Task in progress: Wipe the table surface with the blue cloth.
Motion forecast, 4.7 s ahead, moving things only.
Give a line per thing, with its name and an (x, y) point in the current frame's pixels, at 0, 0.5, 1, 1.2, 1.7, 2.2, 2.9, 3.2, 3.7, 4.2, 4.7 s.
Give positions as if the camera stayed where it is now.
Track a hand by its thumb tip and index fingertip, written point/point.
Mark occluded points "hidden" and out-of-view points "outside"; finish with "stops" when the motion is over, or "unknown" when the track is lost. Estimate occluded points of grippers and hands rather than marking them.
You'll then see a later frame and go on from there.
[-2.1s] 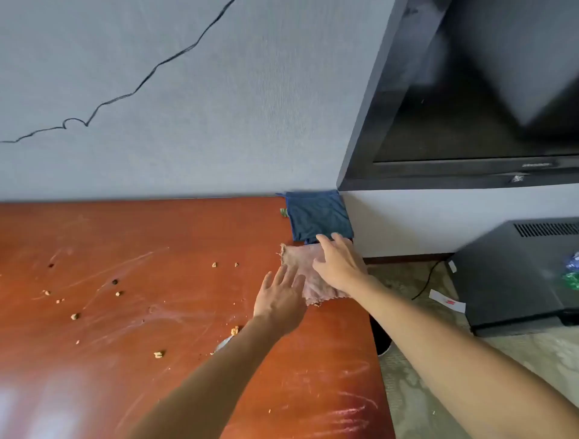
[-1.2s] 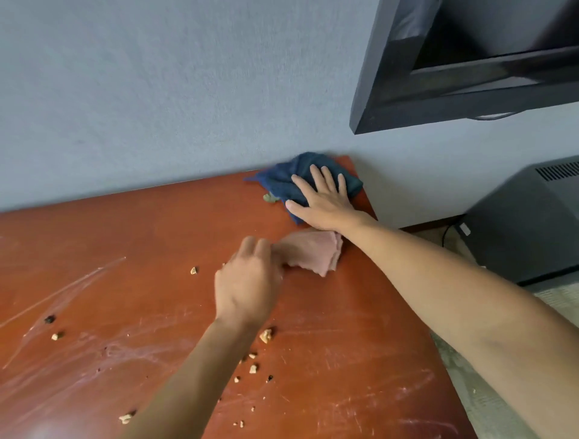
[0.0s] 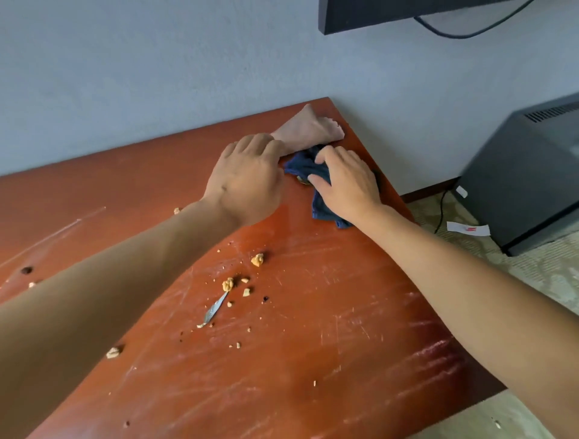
blue cloth: (321, 181) (336, 253) (373, 247) (377, 259) (416, 291) (441, 315) outside (391, 302) (347, 253) (336, 347) (318, 302)
left hand: (272, 170)/(277, 145) (296, 375)/(300, 356) outside/(327, 430) outside/(330, 404) outside/(317, 390) outside/(313, 386) outside/(311, 386) outside/(310, 387) outside/(308, 380) outside/(308, 376) outside/(299, 373)
right hand: (311, 175)/(320, 163) (327, 253)/(329, 235) (359, 240)/(369, 228) (367, 251)/(374, 236) (401, 277)/(415, 269) (439, 296)/(444, 270) (336, 412)/(344, 389) (375, 279)/(393, 269) (333, 237)/(342, 220) (321, 323)/(319, 305) (300, 291)/(288, 263)

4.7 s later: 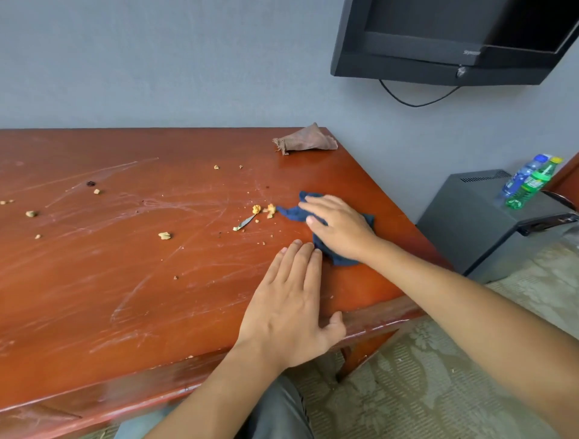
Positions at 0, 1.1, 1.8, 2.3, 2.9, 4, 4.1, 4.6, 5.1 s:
blue cloth: (321, 228) (310, 270) (242, 323) (241, 251) (45, 285) (138, 262) (149, 257) (182, 247) (76, 289)
left hand: (336, 311)/(311, 254) (170, 374)/(176, 354) (145, 319)/(155, 299) (118, 324)/(134, 316) (37, 345)/(36, 335) (133, 317)/(127, 284) (131, 317)/(130, 278) (127, 319)/(126, 282) (40, 373)/(61, 331)
right hand: (309, 218)/(301, 203) (308, 232)/(313, 238) (235, 314)/(230, 292) (221, 238)/(226, 225) (59, 298)/(47, 286) (155, 280)/(142, 274) (168, 264)/(154, 259) (192, 254)/(177, 240) (87, 299)/(89, 285)

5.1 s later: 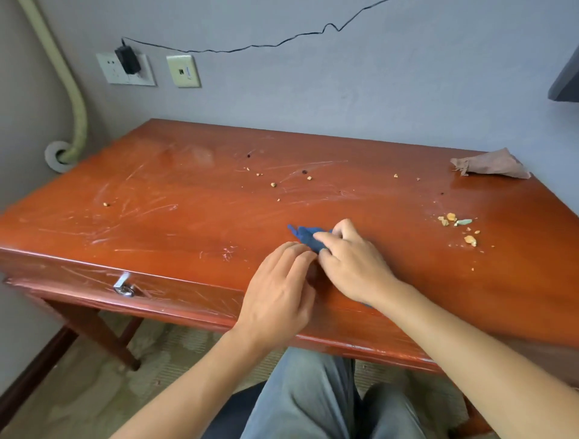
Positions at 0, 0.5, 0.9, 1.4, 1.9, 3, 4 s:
blue cloth: (313, 239) (325, 226) (354, 214) (360, 216) (348, 230) (435, 284) (370, 235)
left hand: (295, 283)/(308, 262) (271, 271)/(276, 259) (287, 267)/(284, 246) (288, 269)/(284, 246) (295, 272)/(297, 252) (316, 309)/(308, 254) (311, 305)/(300, 263)
right hand: (321, 247)/(317, 239) (333, 240)/(331, 227) (361, 222)/(356, 211) (367, 228)/(364, 218) (360, 239)/(349, 225) (451, 307)/(442, 288) (373, 229)/(366, 223)

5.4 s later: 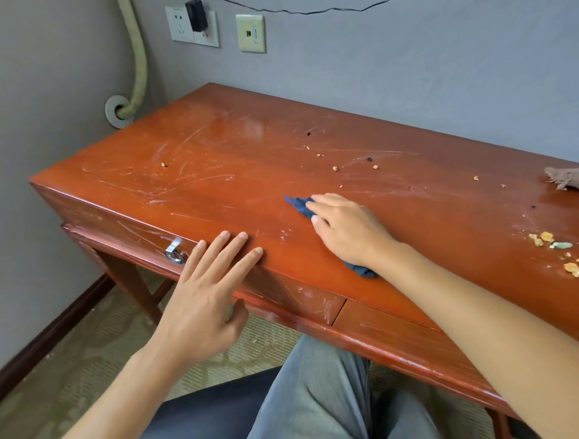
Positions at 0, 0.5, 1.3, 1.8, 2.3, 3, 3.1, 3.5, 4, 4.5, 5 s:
blue cloth: (312, 215) (296, 213) (282, 212) (260, 191) (242, 193) (219, 232) (237, 221) (215, 202) (217, 199) (207, 182) (197, 175)
left hand: (238, 308)/(259, 247) (240, 308)/(255, 252) (226, 293)/(239, 247) (212, 291)/(218, 233) (207, 284)/(206, 229) (173, 280)/(185, 227) (173, 283)/(185, 227) (177, 282)/(185, 225) (170, 277)/(187, 225) stops
right hand: (319, 212)/(313, 207) (301, 210)/(296, 205) (292, 220)/(286, 208) (258, 194)/(255, 173) (233, 202)/(233, 193) (222, 244)/(198, 212) (235, 229)/(219, 201) (209, 203)/(204, 189) (209, 193)/(206, 179) (194, 184)/(203, 178) (194, 174)/(187, 163)

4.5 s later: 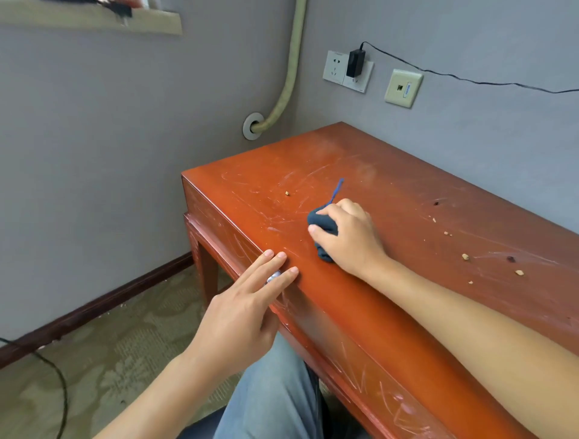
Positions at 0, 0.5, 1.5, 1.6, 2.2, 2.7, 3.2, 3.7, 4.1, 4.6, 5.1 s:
blue cloth: (324, 226) (316, 215) (306, 213) (283, 229) (263, 253) (262, 237) (247, 190) (363, 177) (372, 166) (279, 202) (265, 199)
left hand: (265, 313)/(297, 267) (262, 314)/(296, 268) (243, 288)/(259, 240) (231, 272)/(243, 226) (211, 257)/(245, 220) (215, 259)/(245, 217) (206, 268)/(239, 223) (208, 262)/(238, 222) (213, 262)/(243, 220) (210, 264)/(238, 221) (180, 230)/(214, 193)
right hand: (312, 226)/(321, 220) (314, 214)/(310, 201) (301, 212)/(295, 213) (280, 228)/(273, 220) (259, 254)/(251, 248) (261, 239)/(258, 233) (254, 188)/(250, 187) (342, 185)/(338, 180) (369, 197)/(361, 196) (280, 203)/(271, 202) (265, 200)/(255, 197)

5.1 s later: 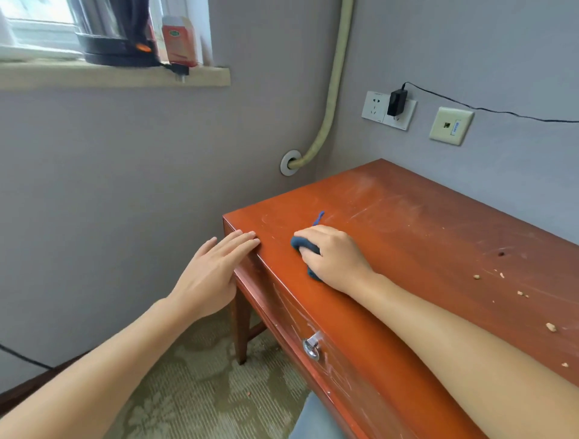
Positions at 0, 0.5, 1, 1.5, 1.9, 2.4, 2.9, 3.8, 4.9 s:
blue cloth: (307, 247) (292, 230) (286, 234) (268, 239) (305, 211) (314, 216) (328, 210) (354, 219) (343, 175)
left hand: (219, 275)/(255, 238) (249, 217)/(256, 204) (242, 201)/(260, 203) (246, 209)/(261, 203) (272, 218)/(257, 215) (310, 225)/(290, 202) (313, 226)/(301, 203) (315, 227)/(304, 206) (306, 205)/(306, 191)
right hand: (307, 248)/(296, 244) (291, 230)/(282, 226) (287, 237)/(275, 227) (268, 243)/(258, 226) (306, 216)/(299, 206) (313, 218)/(302, 206) (328, 212)/(320, 202) (353, 221)/(343, 212) (348, 179)/(355, 173)

